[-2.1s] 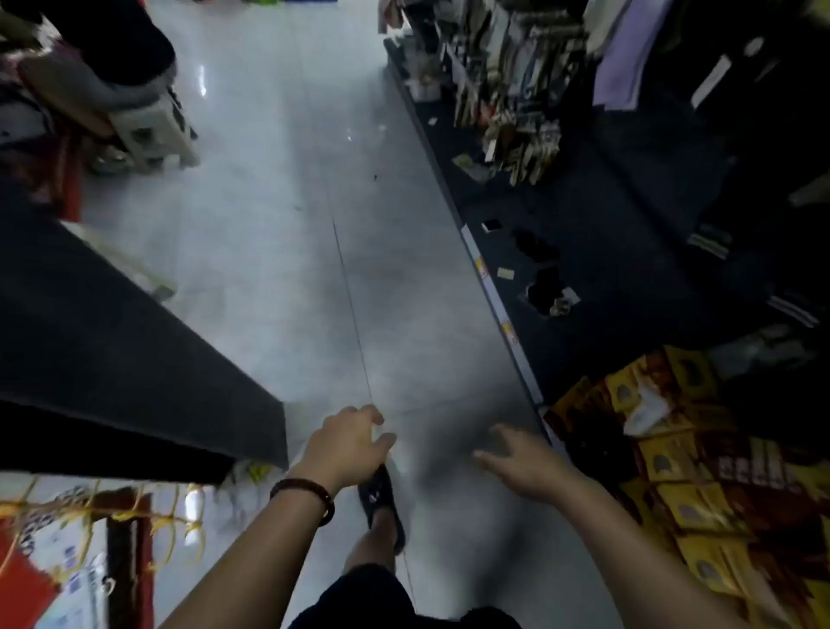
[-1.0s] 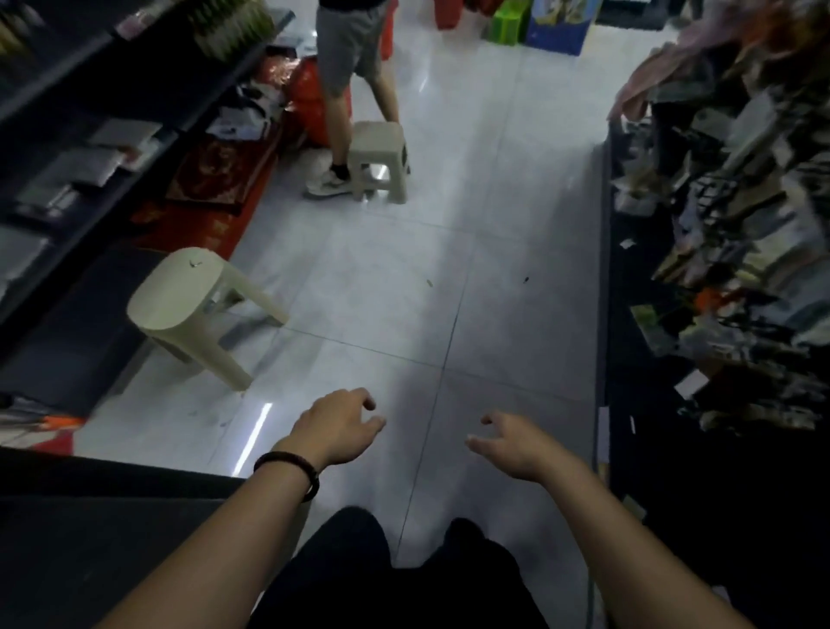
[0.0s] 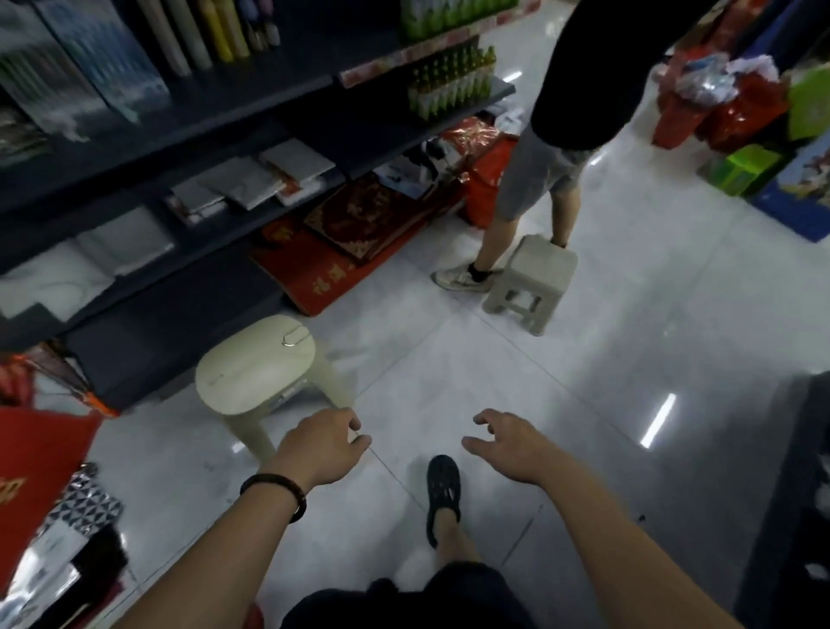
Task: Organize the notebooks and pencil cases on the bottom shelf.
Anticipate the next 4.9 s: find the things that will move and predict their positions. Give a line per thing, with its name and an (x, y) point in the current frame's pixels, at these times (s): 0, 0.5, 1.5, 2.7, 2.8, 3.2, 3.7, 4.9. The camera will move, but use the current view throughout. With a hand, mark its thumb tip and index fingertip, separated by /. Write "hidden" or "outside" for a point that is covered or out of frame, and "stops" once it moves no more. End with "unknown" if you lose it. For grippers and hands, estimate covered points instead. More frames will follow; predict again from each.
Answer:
wrapped notebook with curved black cord: (67, 281) (67, 281) (67, 281) (67, 281) (67, 281) (67, 281) (67, 281) (111, 242)
left hand: (369, 434)/(358, 425) (334, 313)/(324, 320) (217, 221)/(210, 230) (177, 203)/(173, 215) (174, 222)/(169, 232) (147, 275)/(143, 277) (108, 279)/(107, 285) (104, 276)/(96, 269)
right hand: (464, 439)/(478, 420) (408, 301)/(411, 294) (272, 203)/(278, 203) (202, 195)/(213, 194) (194, 211)/(210, 215) (167, 254)/(175, 255) (130, 267)/(138, 267) (152, 250)/(154, 246)

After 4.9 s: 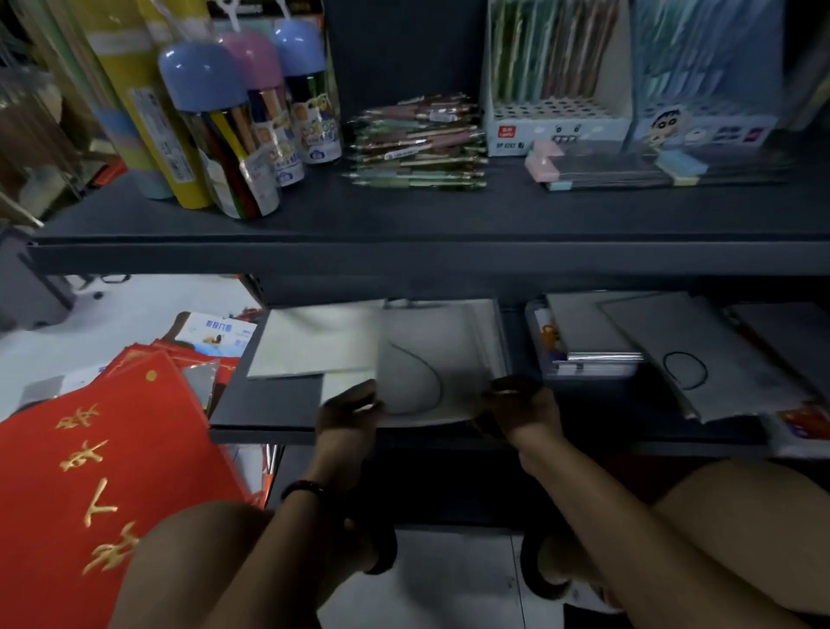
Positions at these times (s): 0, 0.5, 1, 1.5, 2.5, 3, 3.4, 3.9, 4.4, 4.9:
wrapped notebook with curved black cord: (432, 364) (479, 352) (462, 347) (456, 347) (448, 349) (448, 349) (448, 349) (448, 349) hidden hidden
plain cream spiral notebook: (348, 386) (348, 386) (348, 386) (348, 386) (348, 386) (349, 388) (349, 382) (391, 370) (452, 354) (453, 351)
left hand: (382, 411)/(380, 393) (447, 415)/(442, 389) (449, 417)/(428, 391) (409, 418)/(405, 389) (334, 465)/(336, 412) (318, 451)/(286, 421) (318, 445)/(305, 422) (348, 431)/(354, 437) (409, 401)/(399, 393) (414, 406)/(399, 398)
right hand: (479, 409)/(486, 400) (521, 396)/(522, 388) (506, 392)/(506, 389) (462, 406)/(467, 395) (351, 454)/(390, 419) (362, 423)/(370, 426) (365, 409)/(366, 404) (434, 391)/(430, 389) (503, 402)/(500, 401) (504, 393)/(500, 398)

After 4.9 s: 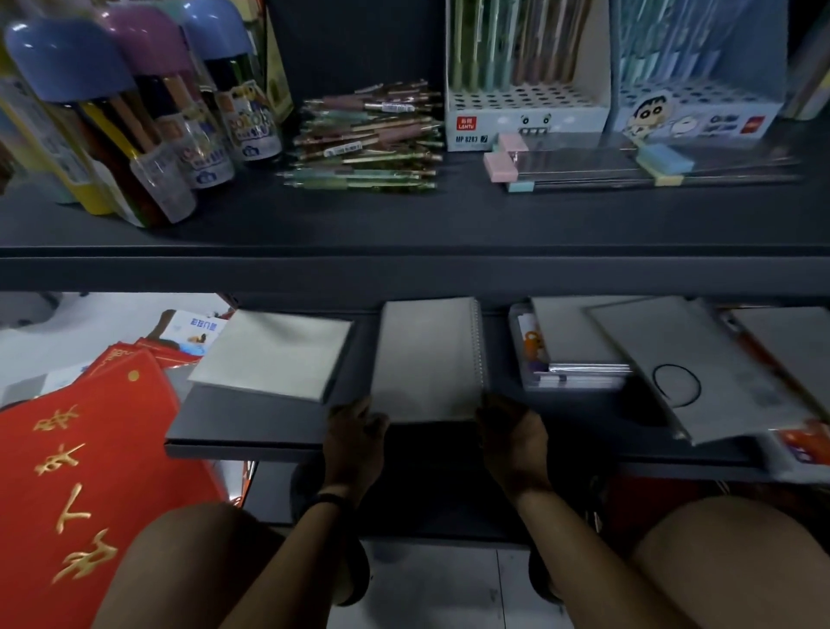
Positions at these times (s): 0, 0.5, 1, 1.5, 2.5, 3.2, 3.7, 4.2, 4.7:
plain cream spiral notebook: (272, 354) (272, 354) (272, 354) (271, 361) (260, 428) (406, 367) (428, 355) stops
left hand: (383, 421)/(369, 412) (383, 416)/(370, 402) (310, 439)/(313, 408) (325, 423)/(318, 389) (237, 497)/(228, 468) (368, 436)/(376, 399) (377, 396)/(381, 387) (412, 419)/(395, 385) (456, 415)/(449, 382)
right hand: (477, 410)/(472, 416) (475, 410)/(481, 393) (340, 443)/(353, 427) (345, 453)/(355, 430) (339, 451)/(348, 445) (469, 408)/(466, 397) (480, 398)/(474, 395) (471, 387)/(464, 391) (527, 396)/(526, 394)

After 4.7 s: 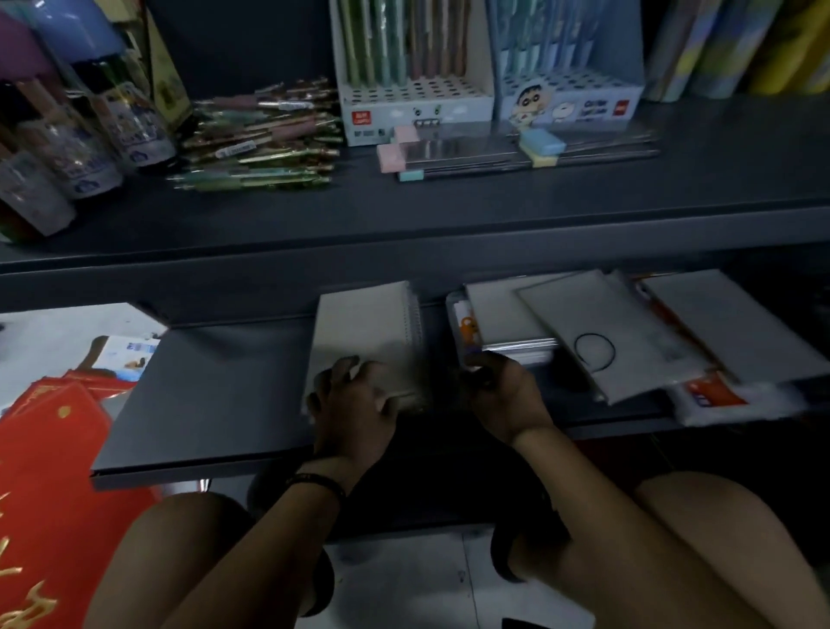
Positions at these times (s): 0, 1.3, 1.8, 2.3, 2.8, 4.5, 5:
wrapped notebook with black loop: (612, 335) (615, 336) (540, 340) (387, 344) (363, 345) stops
gray spiral notebook with barcode label: (506, 313) (506, 313) (506, 313) (506, 313) (506, 313) (546, 311) (560, 324)
left hand: (393, 404)/(384, 373) (594, 376)/(583, 364) (498, 382)/(491, 356) (348, 398)/(349, 387) (331, 395)/(316, 367) (494, 363)/(507, 353) (552, 375)/(551, 361)
right hand: (457, 377)/(457, 376) (690, 386)/(700, 378) (611, 393)/(614, 371) (462, 380)/(462, 358) (419, 381)/(405, 368) unknown

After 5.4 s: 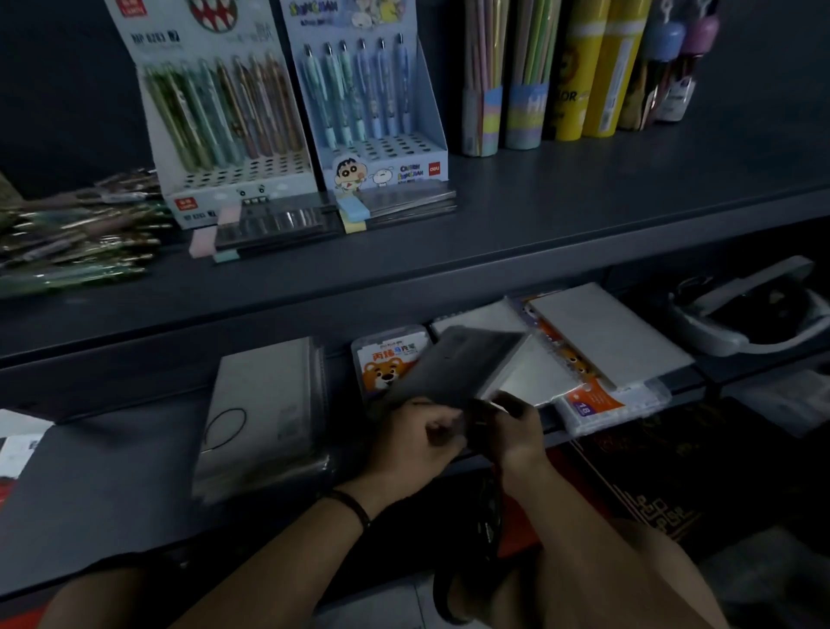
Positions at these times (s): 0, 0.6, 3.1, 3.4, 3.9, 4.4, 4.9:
gray spiral notebook with barcode label: (450, 372) (385, 392) (247, 409) stops
cream notebook with barcode label: (525, 357) (525, 357) (525, 357) (506, 356) (499, 362) (457, 372) (300, 398)
left hand: (459, 436)/(462, 416) (309, 455)/(314, 440) (451, 432)/(452, 418) (491, 411)/(493, 419) (483, 410)/(483, 410) (416, 421)/(412, 410) (240, 457)/(235, 452)
right hand: (466, 407)/(479, 407) (421, 399)/(412, 388) (513, 437)/(522, 409) (551, 426)/(558, 399) (555, 396)/(575, 386) (530, 423)/(522, 408) (345, 424)/(353, 420)

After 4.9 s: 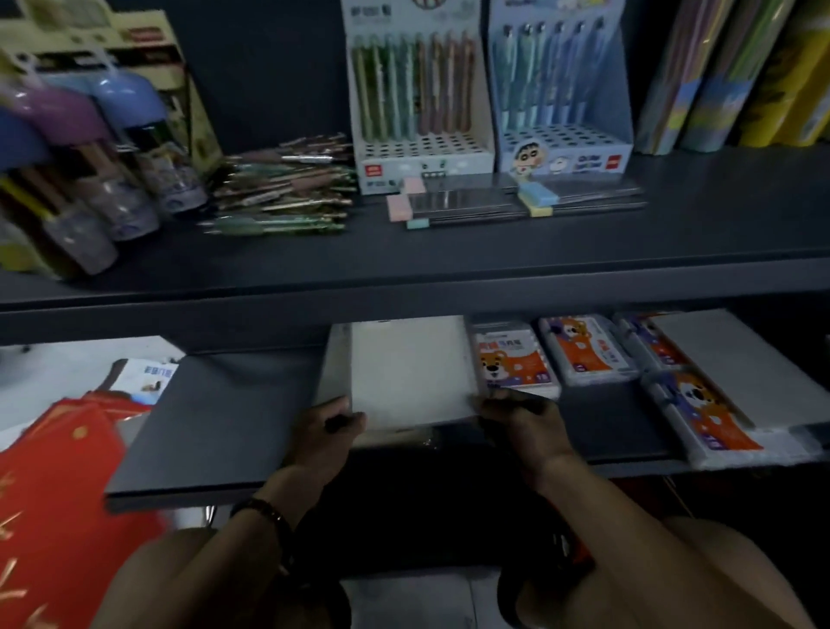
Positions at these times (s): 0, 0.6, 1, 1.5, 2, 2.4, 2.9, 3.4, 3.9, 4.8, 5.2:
cream notebook with barcode label: (412, 372) (375, 377) (378, 376) (362, 369) (362, 369) (362, 369) (362, 369) (362, 369) (362, 369) (362, 369) hidden
plain pale gray spiral notebook: (746, 367) (746, 367) (746, 367) (746, 367) (746, 367) (746, 367) (734, 368) (729, 364) (691, 367) (412, 379) (375, 377)
left hand: (364, 416)/(355, 411) (316, 410)/(315, 404) (341, 427)/(339, 415) (349, 431)/(338, 401) (538, 402)/(550, 390) (695, 435)/(698, 420) (737, 464)/(754, 425) (748, 457)/(747, 447) (681, 405)/(683, 396) (364, 420)/(364, 417) (330, 424)/(338, 412)
right hand: (471, 406)/(484, 403) (408, 397)/(410, 399) (417, 399)/(419, 408) (468, 405)/(466, 405) (690, 418)/(684, 408) (812, 399)/(823, 403) outside/(827, 432) (806, 390)/(810, 404) (774, 428)/(783, 426) (474, 411)/(479, 402) (421, 407)/(422, 398)

